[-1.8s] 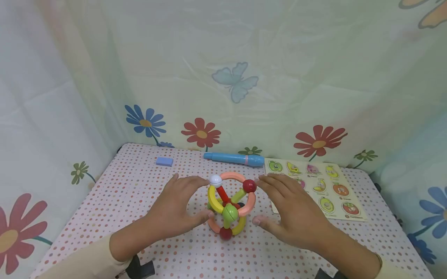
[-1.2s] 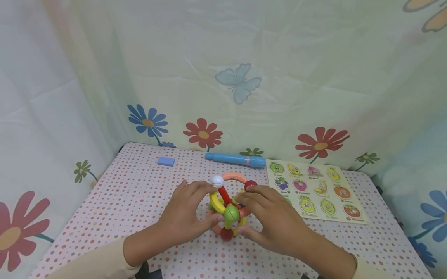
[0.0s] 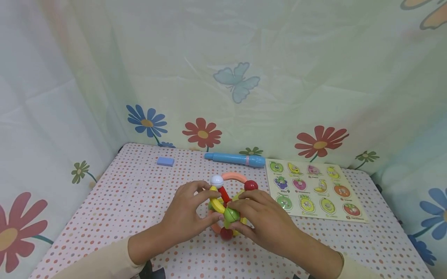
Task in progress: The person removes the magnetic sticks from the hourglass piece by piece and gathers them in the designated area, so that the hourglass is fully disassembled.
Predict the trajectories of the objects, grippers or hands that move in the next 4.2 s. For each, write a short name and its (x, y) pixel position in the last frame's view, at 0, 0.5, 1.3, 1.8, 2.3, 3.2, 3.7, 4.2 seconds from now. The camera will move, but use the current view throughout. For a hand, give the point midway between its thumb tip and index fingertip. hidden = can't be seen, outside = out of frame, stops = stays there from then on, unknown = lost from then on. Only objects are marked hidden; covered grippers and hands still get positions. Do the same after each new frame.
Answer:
yellow curved magnetic stick: (216, 203) (216, 204) (217, 205) (216, 206) (216, 207) (194, 201) (183, 212) (173, 211)
left hand: (231, 207) (231, 208) (233, 209) (233, 213) (233, 214) (209, 210) (200, 215) (190, 213)

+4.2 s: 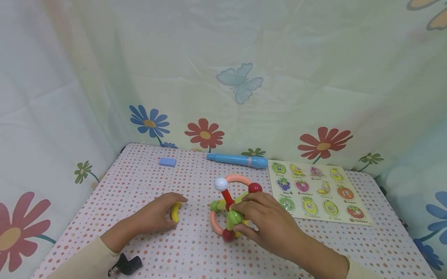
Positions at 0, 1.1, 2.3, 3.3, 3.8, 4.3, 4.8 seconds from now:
yellow curved magnetic stick: (175, 212) (169, 210) (141, 205) stops
green magnetic ball: (235, 216) (236, 217) (236, 217) (236, 217) (236, 218) (238, 218) (249, 214)
left hand: (192, 214) (184, 211) (156, 206) (200, 188) (229, 188) (230, 189) (225, 197)
right hand: (242, 221) (242, 220) (244, 220) (243, 220) (241, 221) (244, 221) (259, 217)

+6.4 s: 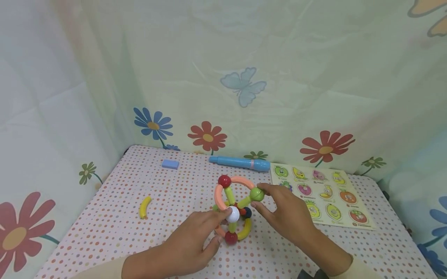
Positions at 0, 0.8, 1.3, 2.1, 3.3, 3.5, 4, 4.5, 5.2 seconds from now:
green magnetic ball: (257, 195) (256, 191) (256, 192) (257, 192) (264, 188) (267, 183) (267, 175) (261, 172) (255, 178)
left hand: (237, 225) (231, 198) (243, 189) (243, 194) stops
right hand: (265, 197) (263, 193) (262, 194) (262, 195) (268, 190) (272, 185) (276, 176) (271, 173) (264, 178)

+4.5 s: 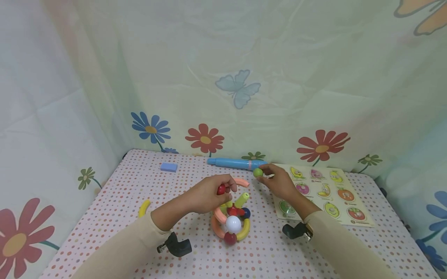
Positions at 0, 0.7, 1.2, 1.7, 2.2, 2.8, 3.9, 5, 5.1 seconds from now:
green magnetic ball: (258, 173) (252, 178) stops
light green straight magnetic stick: (242, 200) (242, 201) (242, 201) (241, 201) (241, 200) (241, 201) (243, 202) (283, 212) (284, 216)
right hand: (269, 173) (262, 179) (264, 175) (264, 187) (257, 201) (252, 203) (253, 204) (291, 214) (293, 217)

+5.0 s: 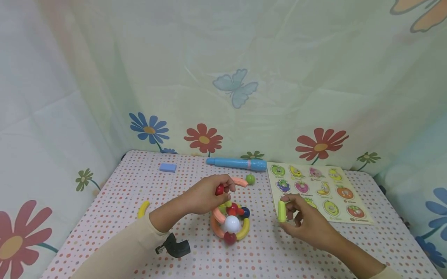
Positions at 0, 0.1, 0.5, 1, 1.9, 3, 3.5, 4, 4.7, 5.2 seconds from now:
light green straight magnetic stick: (282, 212) (284, 215) (289, 230) (295, 241) (296, 248) stops
pink curved magnetic stick: (238, 181) (238, 181) (238, 182) (238, 182) (239, 181) (233, 186) (229, 187) hidden hidden (218, 192)
left hand: (242, 195) (242, 196) (242, 196) (242, 195) (243, 195) (242, 190) (237, 188) (230, 193) (222, 190) (226, 197)
right hand: (290, 213) (292, 216) (297, 233) (303, 243) (302, 240) (239, 228) (255, 215) (263, 201) stops

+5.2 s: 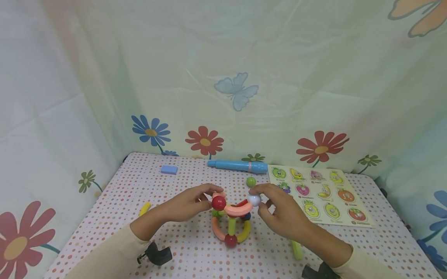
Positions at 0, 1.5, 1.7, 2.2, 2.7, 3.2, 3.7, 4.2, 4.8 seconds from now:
pink curved magnetic stick: (219, 194) (217, 190) (214, 189) (200, 202) (186, 210) (165, 218) (152, 215) (150, 215) (147, 216)
left hand: (227, 199) (227, 203) (225, 203) (214, 204) (200, 210) (179, 218) (166, 215) (164, 215) (161, 215)

